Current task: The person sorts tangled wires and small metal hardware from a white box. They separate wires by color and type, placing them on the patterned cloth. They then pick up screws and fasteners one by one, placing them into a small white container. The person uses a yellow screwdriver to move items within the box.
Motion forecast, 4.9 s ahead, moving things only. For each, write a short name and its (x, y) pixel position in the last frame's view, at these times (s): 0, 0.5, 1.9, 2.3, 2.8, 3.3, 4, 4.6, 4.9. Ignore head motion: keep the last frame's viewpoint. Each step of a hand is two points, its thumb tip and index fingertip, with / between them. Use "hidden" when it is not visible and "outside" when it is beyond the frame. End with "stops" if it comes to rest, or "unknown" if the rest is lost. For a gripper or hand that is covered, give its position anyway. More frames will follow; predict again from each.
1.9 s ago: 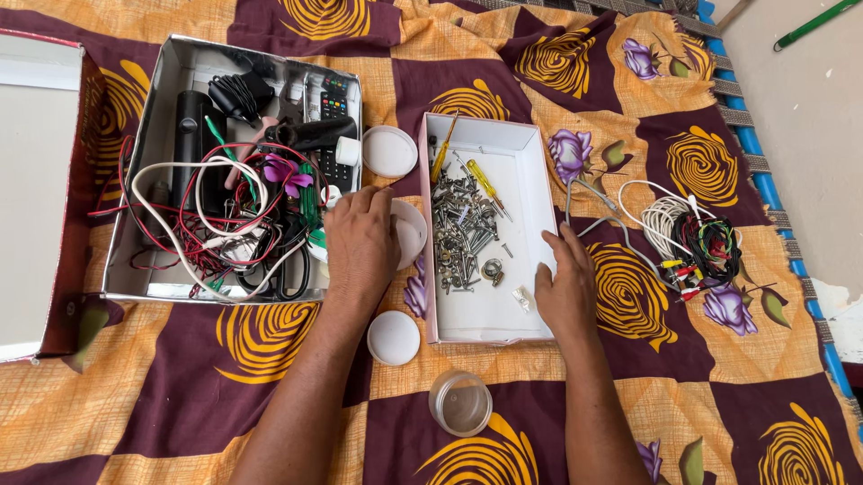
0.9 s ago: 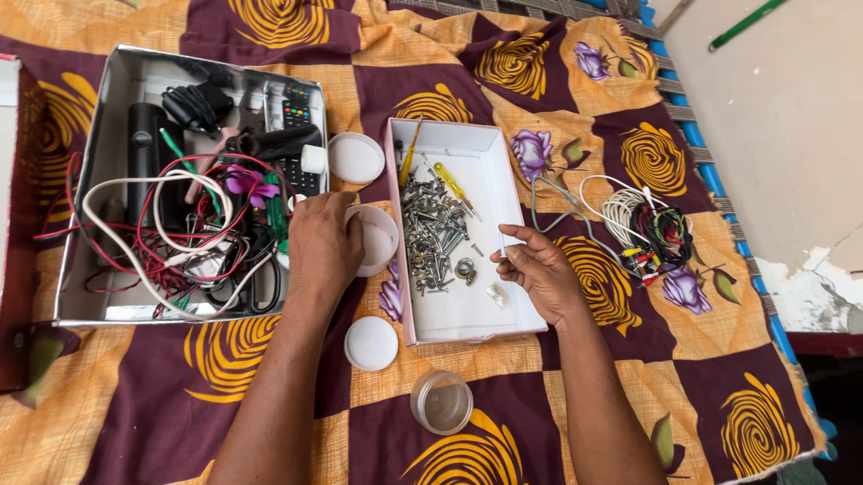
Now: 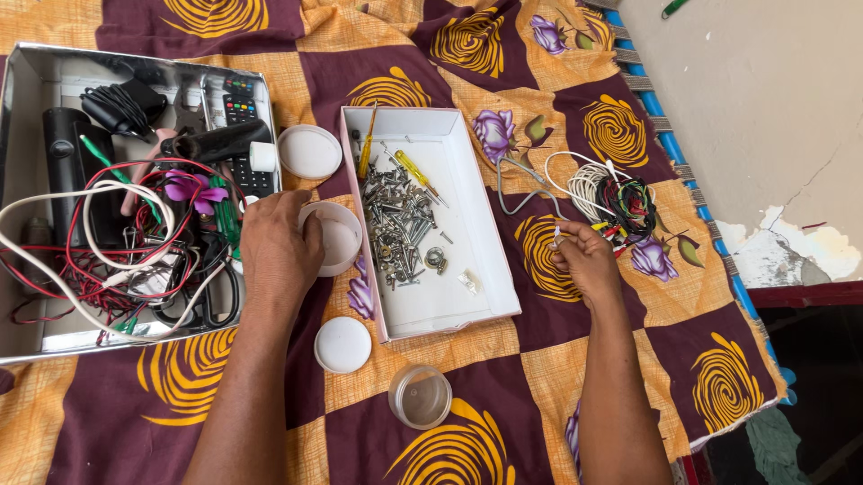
small white plastic piece: (557, 233) (537, 226) (542, 235) stops
amber tester screwdriver with red cap: (365, 150) (365, 150) (438, 202) (457, 212) (460, 219) (449, 188) (215, 185) (208, 190) (212, 195)
yellow screwdriver: (417, 174) (417, 174) (417, 174) (417, 174) (417, 174) (417, 174) (417, 174) (416, 168) (365, 175)
left hand: (313, 216)/(306, 195) (311, 215)/(303, 194) (306, 214)/(301, 195) (312, 214)/(304, 196) (321, 230)/(322, 203) (332, 211)/(324, 201) (228, 212)/(208, 206) (229, 196)/(205, 212) (266, 186)/(282, 197)
right hand: (560, 240)/(558, 228) (536, 236)/(538, 228) (439, 204)/(431, 189) (452, 223)/(452, 213) (458, 218)/(473, 176) (455, 193)/(469, 185) (388, 211)/(392, 190) (426, 177)/(426, 155) (378, 187)/(374, 173)

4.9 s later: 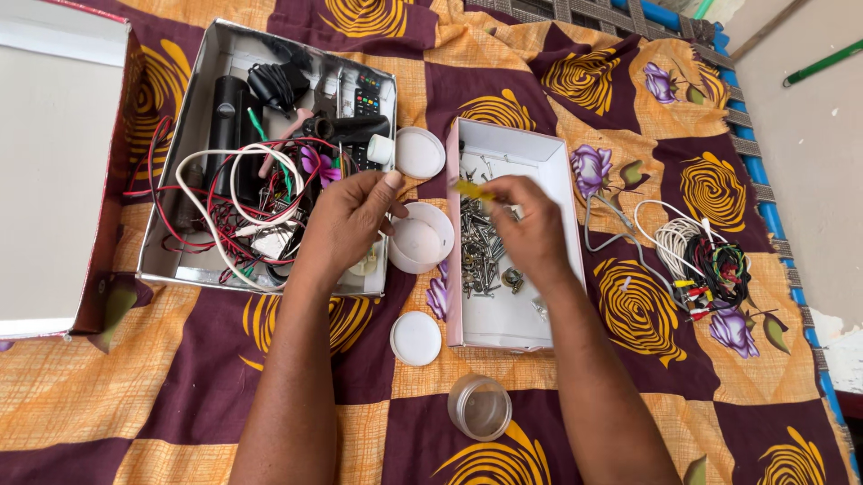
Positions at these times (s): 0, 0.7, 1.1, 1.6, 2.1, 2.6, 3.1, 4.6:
white cardboard box with pink sides: (514, 236) (514, 236) (514, 236) (514, 236) (515, 239) (549, 275) (542, 269) (542, 269)
amber tester screwdriver with red cap: (348, 181) (352, 192) stops
yellow screwdriver: (480, 193) (356, 200) (346, 232) stops
metal ring clamp: hidden hidden hidden (574, 286) (594, 297) stops
left hand: (402, 184)/(408, 197) (363, 218)/(336, 205) (430, 220)/(424, 192) (423, 221)/(421, 199) (421, 225)/(428, 205) (423, 228)/(432, 207) (428, 225)/(431, 204) (514, 284)/(511, 251)
right hand: (490, 206)/(491, 193) (568, 253)/(579, 235) (563, 264)/(567, 243) (545, 288)/(539, 277) (565, 283)/(570, 248) (602, 322)/(600, 288) (530, 275)/(528, 251) (530, 267)/(525, 259)

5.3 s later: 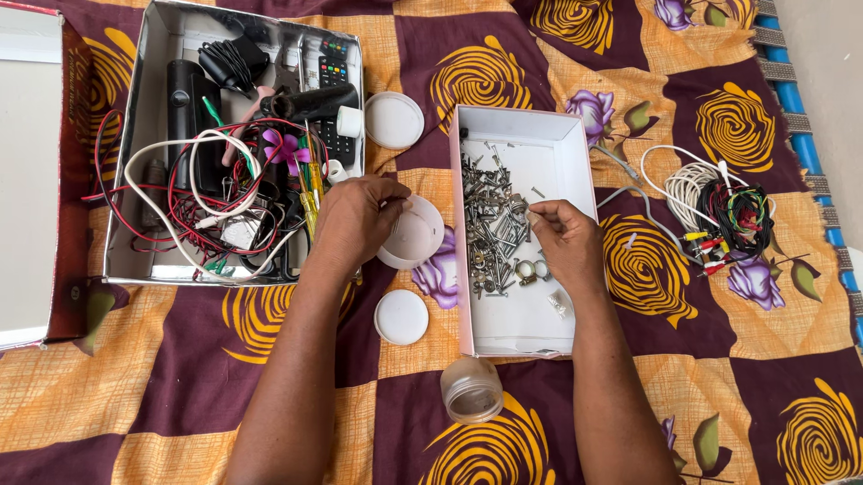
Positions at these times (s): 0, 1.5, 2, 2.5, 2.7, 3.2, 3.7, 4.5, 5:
silver bolt: hidden hidden hidden hidden hidden hidden (512, 234) (484, 229) (431, 212)
left hand: (405, 204)/(404, 192) (401, 184)/(399, 177) (400, 183)/(399, 177) (400, 183)/(397, 176) (401, 183)/(398, 176) (399, 180)/(397, 174) (402, 182)/(398, 176) (482, 246)/(487, 216) (415, 212)/(417, 199)
right hand: (531, 219)/(531, 213) (504, 229)/(495, 217) (515, 233)/(519, 230) (512, 231)/(512, 225) (547, 216)/(543, 203) (507, 249)/(528, 225) (508, 247)/(517, 231) (502, 240)/(500, 217) (544, 211)/(545, 201)

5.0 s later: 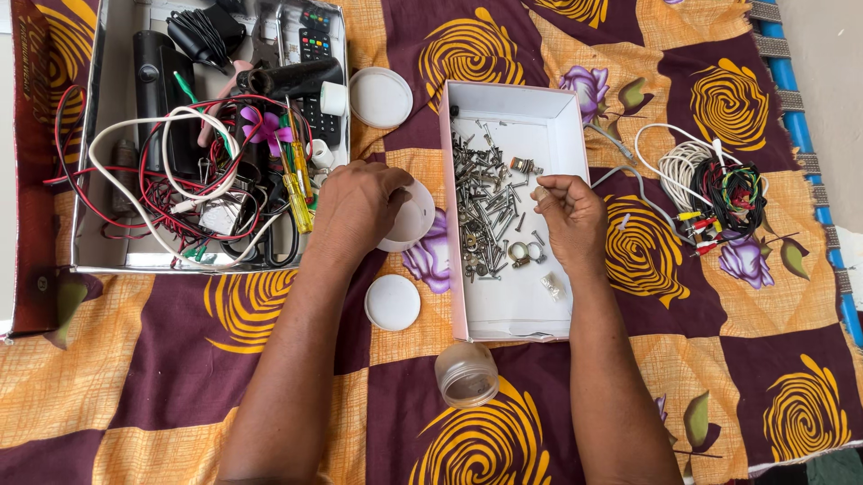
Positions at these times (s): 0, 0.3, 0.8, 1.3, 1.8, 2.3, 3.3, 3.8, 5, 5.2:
small round white container: (405, 214) (405, 214) (405, 214) (392, 209) (379, 180) (380, 181) (387, 179) stops
clear plastic jar: (467, 375) (467, 375) (464, 366) (444, 316) (411, 236) (410, 248) stops
silver bolt: (429, 195) (398, 183) stops
left hand: (405, 195)/(406, 181) (381, 165)/(382, 145) (382, 170)/(378, 149) (381, 179)/(374, 164) (363, 162)/(362, 148) (362, 166)/(358, 127) (365, 167)/(366, 129) (369, 170)/(370, 131) (385, 225)/(400, 184) (390, 199)/(386, 165)
right hand: (538, 192)/(538, 182) (527, 197)/(528, 188) (489, 364)/(484, 331) (462, 294)/(458, 278) (424, 213)/(430, 205) (407, 292)/(413, 278) (478, 333)/(502, 302) (586, 274)/(596, 237) (545, 226)/(551, 201) (547, 211)/(544, 191)

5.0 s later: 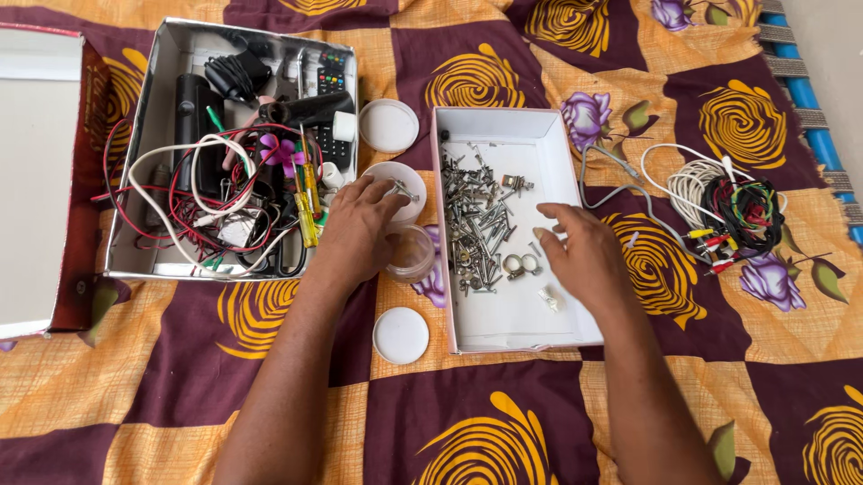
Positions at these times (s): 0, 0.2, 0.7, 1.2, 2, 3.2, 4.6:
silver screw: hidden hidden hidden (487, 223) (488, 196) (403, 195) (403, 195)
left hand: (392, 236)/(405, 198) (394, 209)/(390, 179) (397, 197)/(392, 179) (365, 173)/(362, 154) (416, 191)/(415, 173) (391, 177)/(385, 162) (382, 172)/(379, 159)
right hand: (540, 233)/(544, 210) (541, 221)/(538, 202) (512, 213)/(507, 203) (493, 227)/(496, 221) (501, 196)/(499, 188) (504, 214)/(502, 206) (474, 251)/(477, 239)

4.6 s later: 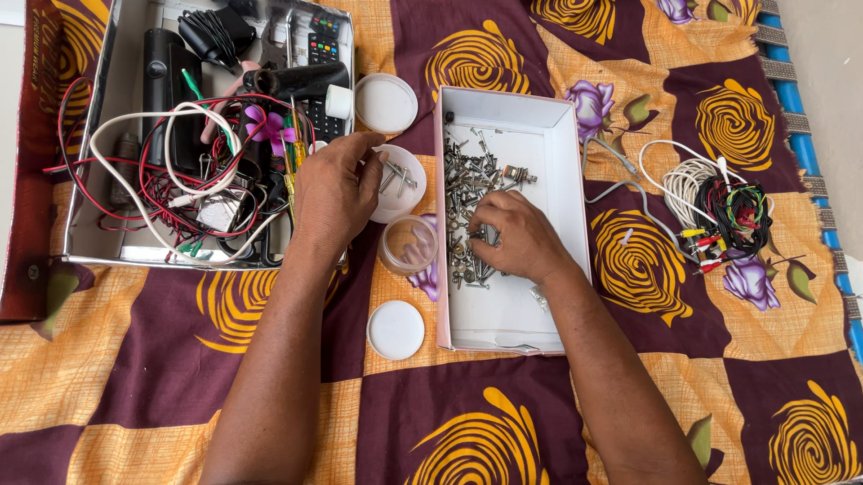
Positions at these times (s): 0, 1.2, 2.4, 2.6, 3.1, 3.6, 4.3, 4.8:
silver screw: hidden (458, 234) (481, 203) (453, 194) (391, 176) stops
silver screw: hidden hidden hidden hidden hidden (513, 227) (494, 226) (478, 197)
left hand: (381, 156)/(379, 141) (381, 156)/(377, 142) (480, 219)/(473, 202) (425, 180)/(427, 148) (378, 151)/(374, 131) (368, 147)/(364, 136) (370, 146)/(366, 133) (471, 216)/(472, 183)
right hand: (473, 245)/(477, 233) (464, 247)/(458, 228) (486, 209)/(491, 198) (517, 181)/(518, 170) (521, 195)/(521, 188) (505, 242)/(520, 220) (492, 235)/(500, 224) (482, 213)/(485, 189)

